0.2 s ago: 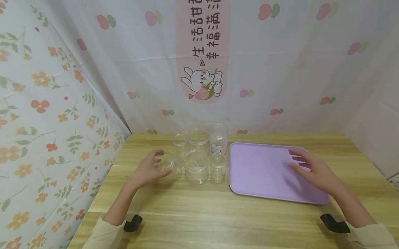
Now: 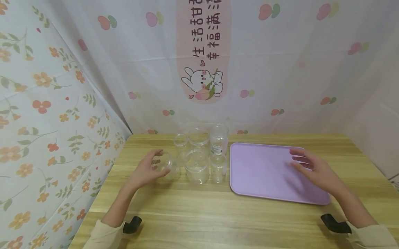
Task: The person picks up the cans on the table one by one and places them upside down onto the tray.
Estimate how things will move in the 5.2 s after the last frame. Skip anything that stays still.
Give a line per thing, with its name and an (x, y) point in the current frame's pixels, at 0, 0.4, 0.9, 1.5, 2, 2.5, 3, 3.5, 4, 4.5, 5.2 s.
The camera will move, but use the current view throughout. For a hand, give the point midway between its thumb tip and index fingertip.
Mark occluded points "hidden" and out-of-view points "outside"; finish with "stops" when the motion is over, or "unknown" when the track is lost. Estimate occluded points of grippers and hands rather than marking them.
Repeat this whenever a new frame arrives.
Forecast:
small clear plastic jar: (168, 165) (164, 164) (163, 158) (162, 153) (163, 151) (165, 151) (167, 151) (172, 149) (175, 147) (178, 146) (182, 145)
left hand: (168, 161) (163, 160) (161, 154) (157, 150) (157, 148) (160, 148) (162, 147) (167, 146) (170, 145) (173, 144) (178, 144)
right hand: (293, 159) (293, 157) (296, 156) (292, 152) (290, 150) (289, 151) (287, 152) (282, 151) (279, 150) (275, 149) (267, 148)

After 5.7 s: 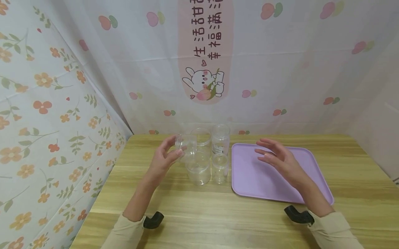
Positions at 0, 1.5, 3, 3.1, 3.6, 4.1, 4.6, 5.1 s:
small clear plastic jar: (186, 145) (190, 145) (200, 144) (202, 144) (206, 144) (211, 145) (216, 145) (223, 147)
left hand: (182, 144) (185, 144) (196, 144) (198, 144) (201, 144) (206, 144) (212, 145) (218, 146)
right hand: (264, 148) (262, 151) (251, 152) (250, 152) (249, 153) (248, 152) (245, 152) (241, 153)

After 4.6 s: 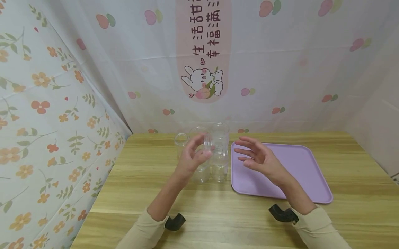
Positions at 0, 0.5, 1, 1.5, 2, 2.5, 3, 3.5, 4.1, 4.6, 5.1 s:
small clear plastic jar: (216, 144) (223, 146) (227, 147) (229, 147) (229, 147) (230, 148) (235, 149) (239, 150) (244, 151) (249, 152) (256, 154)
left hand: (211, 144) (218, 145) (221, 145) (222, 145) (224, 146) (224, 147) (221, 148) (216, 147) (209, 148) (202, 149) (195, 151)
right hand: (244, 151) (241, 152) (238, 151) (238, 151) (239, 152) (240, 153) (245, 152) (249, 152) (254, 151) (260, 151) (268, 154)

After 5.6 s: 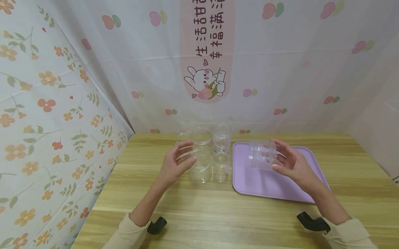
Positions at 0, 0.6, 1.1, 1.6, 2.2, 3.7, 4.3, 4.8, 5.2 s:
small clear plastic jar: (263, 154) (268, 153) (271, 153) (272, 153) (271, 153) (275, 154) (278, 154) (283, 154) (288, 154)
left hand: (195, 151) (202, 157) (205, 160) stops
right hand: (275, 154) (281, 153) (284, 153) (284, 154) (284, 154) (288, 155) (291, 155) (294, 153) (297, 153)

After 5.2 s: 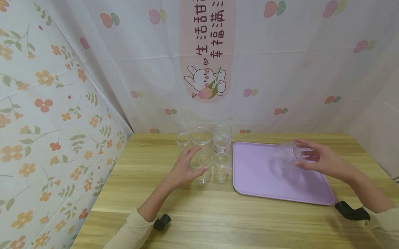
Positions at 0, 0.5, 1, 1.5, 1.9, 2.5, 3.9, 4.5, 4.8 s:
small clear plastic jar: (289, 154) (296, 155) (300, 156) stops
right hand: (298, 153) (303, 152) (306, 153) (300, 154) (301, 154) (300, 154) (306, 154) stops

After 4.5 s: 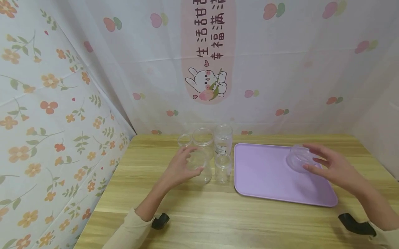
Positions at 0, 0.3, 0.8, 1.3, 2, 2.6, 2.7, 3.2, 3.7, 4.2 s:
wide clear plastic jar: (199, 168) (198, 169) (197, 168) (196, 165) (196, 160) (197, 156) (198, 155) (200, 152) (201, 151) (202, 149)
left hand: (203, 160) (200, 159) (195, 158) (191, 154) (187, 150) (184, 148) (184, 147) (185, 145) (187, 145) (189, 145)
right hand: (306, 157) (306, 157) (305, 155) (301, 153) (299, 153) (297, 151) (297, 151) (295, 150) (293, 149) (291, 149)

